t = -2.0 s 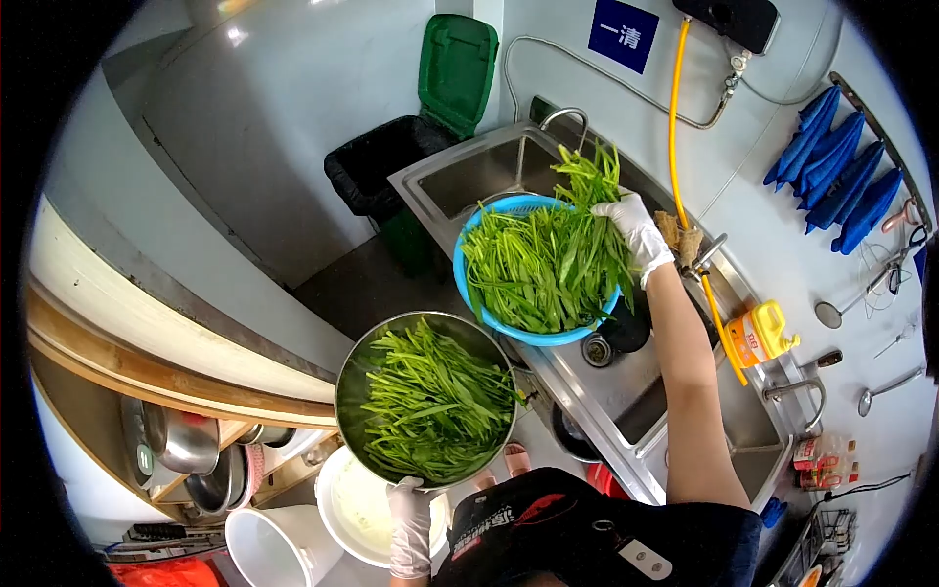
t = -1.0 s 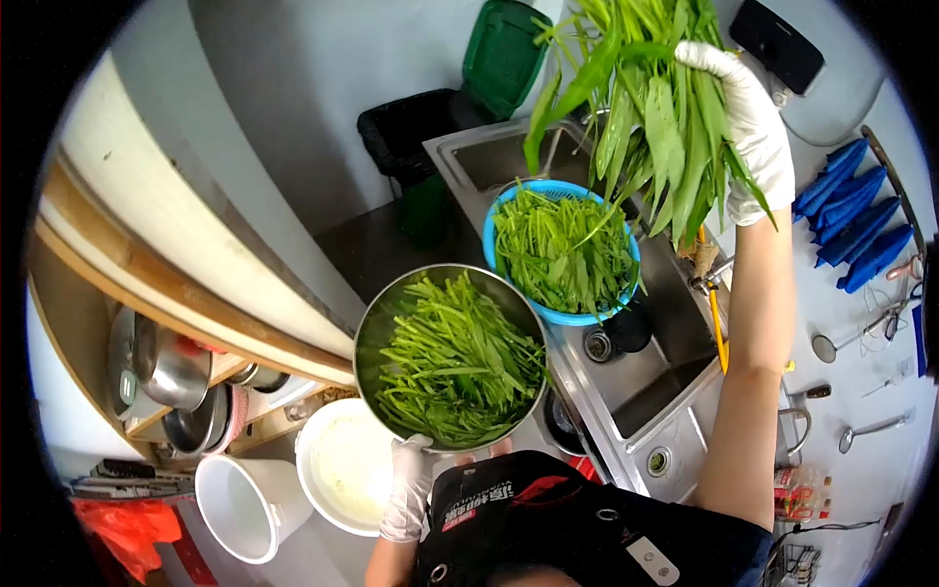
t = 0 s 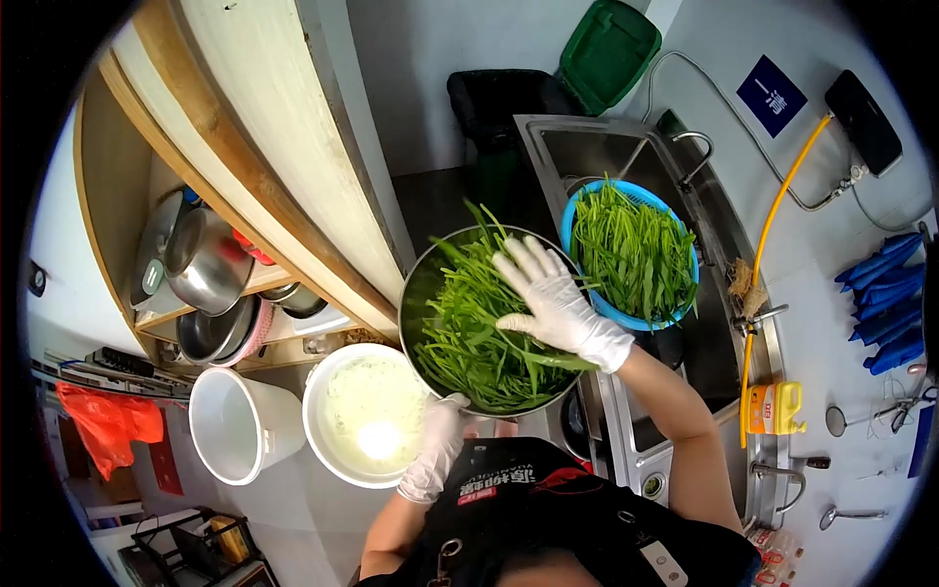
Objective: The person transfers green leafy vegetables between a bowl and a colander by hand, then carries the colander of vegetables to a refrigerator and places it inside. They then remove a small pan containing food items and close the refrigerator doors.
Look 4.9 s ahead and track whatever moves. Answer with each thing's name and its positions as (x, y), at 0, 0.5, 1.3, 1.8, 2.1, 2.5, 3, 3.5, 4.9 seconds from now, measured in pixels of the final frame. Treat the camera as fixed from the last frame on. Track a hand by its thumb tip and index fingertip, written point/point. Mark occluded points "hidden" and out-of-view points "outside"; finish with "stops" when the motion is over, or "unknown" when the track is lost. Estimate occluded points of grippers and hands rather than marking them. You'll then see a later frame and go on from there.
bunch of leafy greens: (496, 301) (489, 306) (503, 308) (495, 328) (509, 327) (553, 282) (492, 324) (530, 288) (494, 309)
right hand: (499, 323)/(503, 254) (506, 324)/(494, 296) (470, 386)/(483, 361) (479, 362)/(475, 353) (506, 353)/(498, 341) (569, 283)/(571, 261) (504, 342)/(502, 318) (533, 304)/(524, 280) (518, 317)/(524, 276)

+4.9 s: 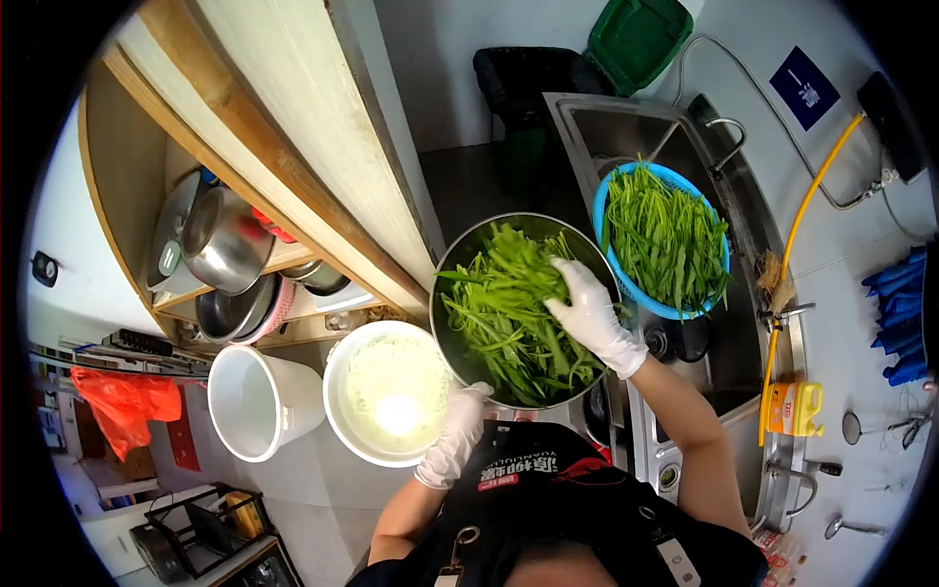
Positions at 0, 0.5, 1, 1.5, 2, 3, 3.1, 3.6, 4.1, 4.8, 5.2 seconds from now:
large steel bowl: (525, 310) (528, 307) (535, 313) (537, 313) (559, 330) (669, 548) (667, 565) outside (662, 584) (680, 555) (702, 490)
bunch of leafy greens: (525, 291) (539, 301) (538, 307) (537, 310) (566, 329) (668, 550) (666, 567) outside (661, 586) (682, 557) (703, 495)
small green vegetable scrap: hidden hidden hidden hidden hidden hidden hidden hidden outside (778, 573) (818, 493)
left hand: (486, 385)/(481, 366) (488, 384)/(483, 366) (493, 395)/(485, 370) (491, 396)/(491, 367) (498, 406)/(499, 370) (622, 553)/(636, 541) (625, 571)/(636, 561) outside/(648, 581) outside/(638, 579) (637, 568)/(645, 554) (652, 497)/(655, 490)
right hand: (550, 300)/(557, 258) (593, 300)/(598, 271) (584, 302)/(607, 260) (574, 337)/(591, 270) (690, 327)/(699, 308) outside/(726, 582) outside outside outside (777, 577)/(776, 572) (820, 497)/(817, 493)

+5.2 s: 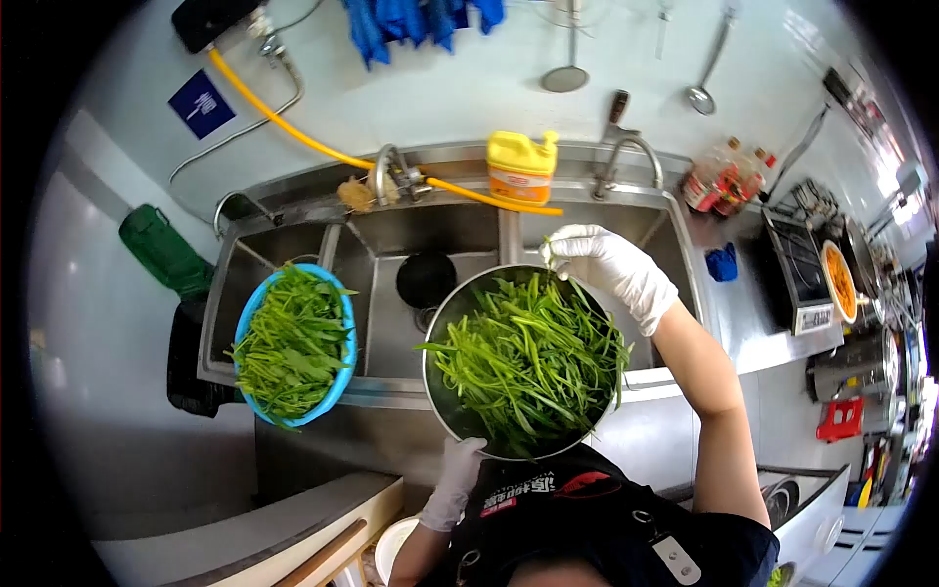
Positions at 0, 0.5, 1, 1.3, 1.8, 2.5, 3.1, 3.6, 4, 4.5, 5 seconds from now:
large steel bowl: (521, 362) (472, 360) (470, 349) (486, 334) (622, 340) (803, 375) (846, 407) (863, 425) (876, 421) (884, 414) (890, 422)
bunch of leafy greens: (528, 361) (476, 357) (476, 346) (493, 332) (627, 340) (805, 378) (847, 408) (864, 427) (875, 423) (884, 416) (890, 424)
small green vegetable scrap: (549, 249) (272, 237) hidden hidden hidden hidden hidden hidden hidden hidden hidden
left hand: (483, 441)/(481, 432) (440, 430)/(440, 422) (438, 425)/(441, 424) (446, 405)/(450, 397) (561, 400)/(556, 396) (770, 392)/(772, 393) (831, 395)/(828, 394) (855, 418)/(852, 416) (870, 412)/(868, 413) (881, 395)/(878, 397) (889, 402)/(888, 403)
right hand: (558, 246)/(551, 248) (274, 175)/(271, 186) (322, 228)/(323, 226) (547, 269)/(548, 260) (680, 386)/(690, 371) (841, 456)/(845, 450) (859, 415)/(866, 407) (892, 447)/(897, 443) (890, 457)/(893, 454) (892, 452)/(893, 454) (885, 464)/(881, 464)

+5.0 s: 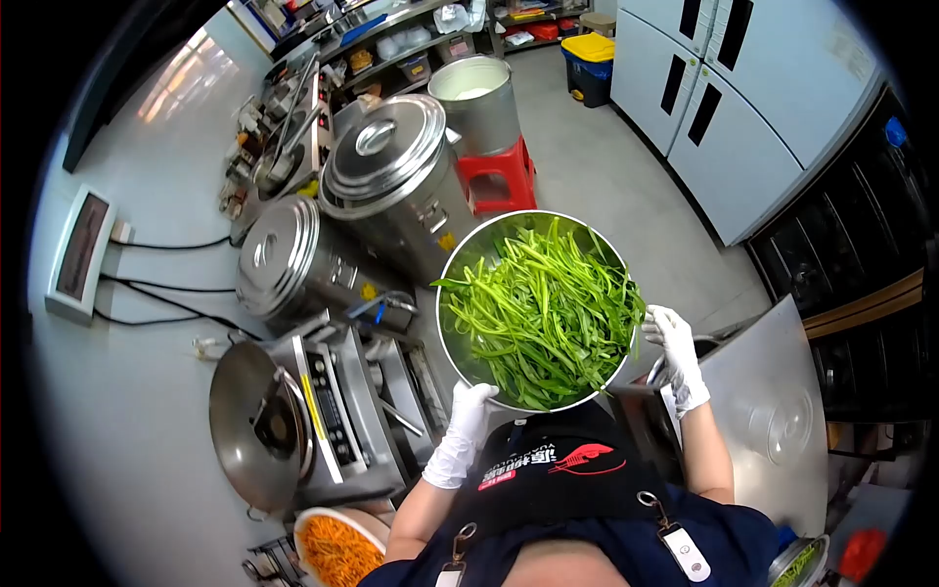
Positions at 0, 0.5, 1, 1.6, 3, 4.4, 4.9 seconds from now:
large steel bowl: (537, 311) (567, 178) (602, 110) (627, 72) (516, 7) (364, 13) (328, 24)
bunch of leafy greens: (543, 311) (574, 167) (604, 97) (632, 63) outside (364, 7) (328, 20)
left hand: (489, 388)/(486, 359) (519, 218)/(526, 208) (559, 122)/(563, 122) (604, 81)/(603, 81) (517, 22)/(512, 24) (360, 29)/(362, 35) (329, 59)/(332, 62)
right hand: (657, 311)/(648, 309) (666, 189)/(656, 188) (634, 119)/(641, 110) (673, 55)/(671, 49) (548, 2)/(548, 8) (388, 6)/(386, 7) (348, 16)/(347, 18)

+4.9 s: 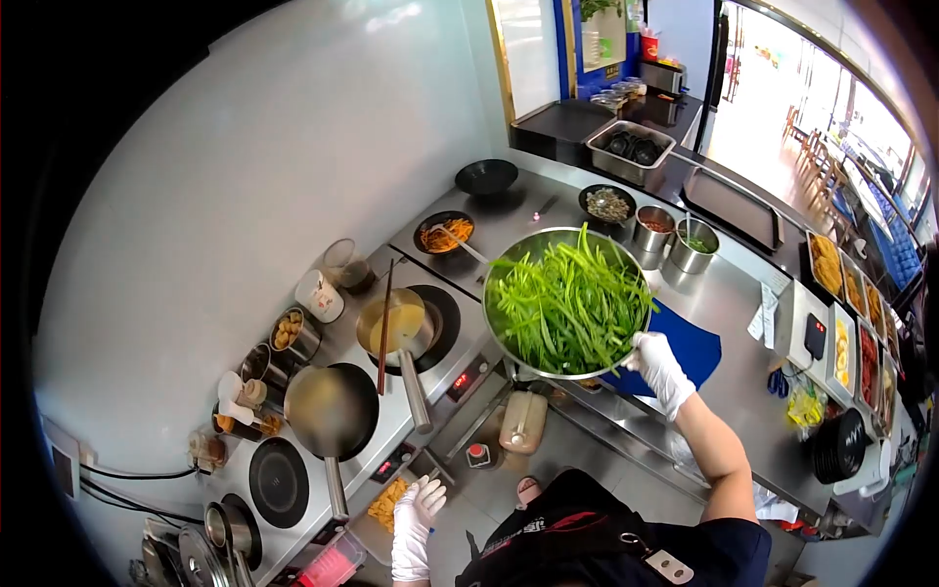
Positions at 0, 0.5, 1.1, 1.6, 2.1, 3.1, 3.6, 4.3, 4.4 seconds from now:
large steel bowl: (566, 302) (497, 181) (481, 168) (483, 167) (483, 167) hidden hidden hidden hidden
bunch of leafy greens: (569, 302) (499, 175) (483, 161) (484, 158) (484, 158) hidden hidden hidden hidden
left hand: (411, 486)/(426, 479) (431, 494)/(444, 489) (448, 450)/(460, 451) (461, 465)/(474, 466) (501, 581)/(509, 573) outside outside outside outside
right hand: (632, 339)/(625, 341) (534, 198)/(530, 200) (506, 176)/(504, 178) (509, 176)/(510, 184) (483, 391)/(486, 397) outside outside unknown

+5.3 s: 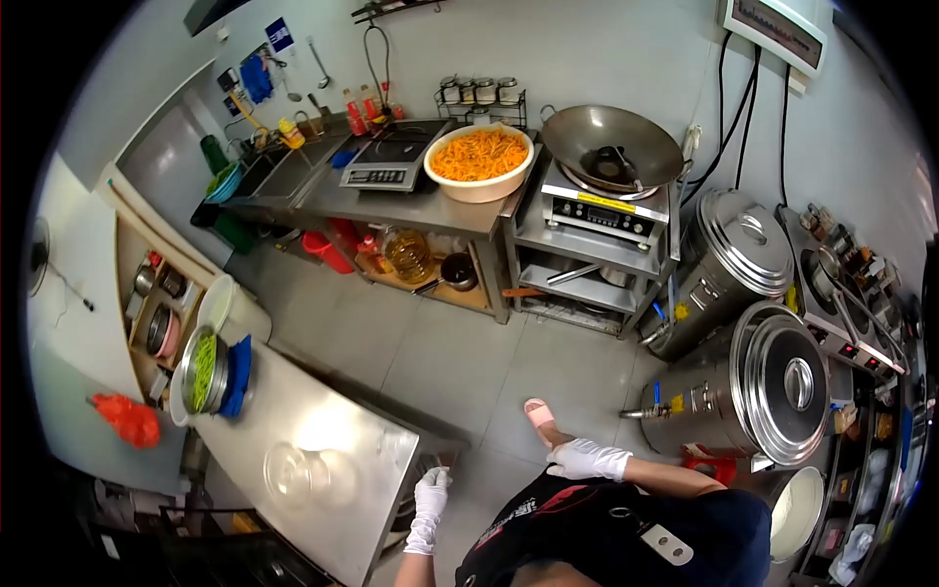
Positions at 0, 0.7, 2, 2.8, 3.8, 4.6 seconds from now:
left hand: (443, 473)/(446, 471) (364, 395)/(372, 392) (243, 294)/(249, 295) (228, 239)/(231, 242) (229, 244)/(232, 247) (175, 303)/(179, 303)
right hand: (551, 472)/(556, 465) (430, 303)/(436, 301) (268, 221)/(271, 222) (285, 184)/(288, 185) (307, 187)/(311, 188) (217, 228)/(218, 228)

